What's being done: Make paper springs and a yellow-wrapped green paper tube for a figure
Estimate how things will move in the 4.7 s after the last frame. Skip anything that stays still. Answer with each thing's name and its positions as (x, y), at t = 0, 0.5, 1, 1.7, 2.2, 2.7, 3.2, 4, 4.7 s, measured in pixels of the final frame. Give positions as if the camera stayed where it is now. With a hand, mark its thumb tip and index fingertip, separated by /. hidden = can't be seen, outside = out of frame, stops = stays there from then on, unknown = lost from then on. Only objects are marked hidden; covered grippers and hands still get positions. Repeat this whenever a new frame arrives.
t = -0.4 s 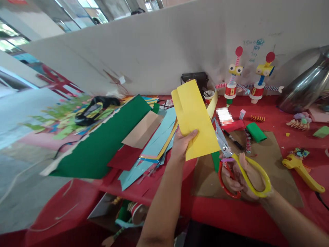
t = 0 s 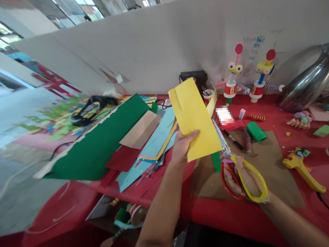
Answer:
yellow paper sheet: (194, 120) (198, 122) (197, 122) (201, 124) (202, 126) (205, 128) (207, 129) (210, 131) (214, 133)
scissors with red and yellow handles: (230, 157) (231, 156) (232, 157) (234, 157) (234, 156) (234, 156) (235, 156) (237, 154) (239, 153)
left hand: (201, 130)/(196, 125) (204, 132)/(197, 124) (204, 132)/(199, 126) (208, 136)/(204, 130) (209, 137)/(205, 130) (209, 140)/(207, 132) (212, 140)/(209, 134) (215, 142)/(213, 137) (217, 145)/(216, 140)
right hand: (237, 156)/(228, 174) (241, 154)/(228, 170) (239, 154)/(232, 178) (242, 154)/(232, 177) (246, 151)/(231, 177) (243, 152)/(231, 175) (245, 154)/(230, 158) (247, 152)/(233, 174) (252, 151)/(228, 170)

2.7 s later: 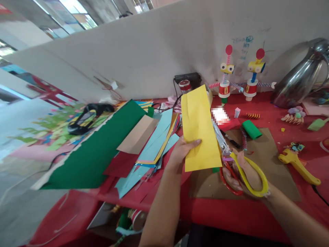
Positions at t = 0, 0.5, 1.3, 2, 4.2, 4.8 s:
yellow paper sheet: (200, 129) (202, 130) (205, 131) (209, 133) (209, 147) (208, 150)
left hand: (204, 140)/(202, 133) (207, 140)/(205, 135) (210, 142)/(208, 138) (213, 145)/(212, 140) (206, 144)/(207, 138) (206, 148)/(207, 141)
right hand: (237, 151)/(227, 173) (239, 152)/(225, 157) (241, 150)/(229, 172) (246, 148)/(224, 169) (237, 148)/(224, 163) (236, 150)/(225, 152)

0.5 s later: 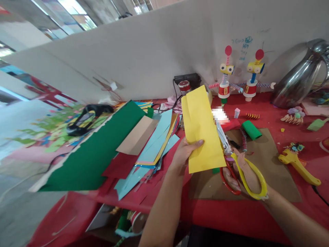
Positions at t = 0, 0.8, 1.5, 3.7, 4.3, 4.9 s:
yellow paper sheet: (202, 130) (205, 132) (209, 134) (208, 148) (208, 151) (209, 153)
left hand: (207, 141)/(204, 135) (210, 143)/(208, 138) (212, 146)/(211, 141) (205, 145)/(206, 138) (205, 148)/(207, 142) (207, 150)/(209, 142)
right hand: (239, 152)/(225, 158) (241, 151)/(229, 173) (246, 149)/(224, 169) (236, 148)/(224, 164) (236, 151)/(225, 153) (234, 150)/(226, 152)

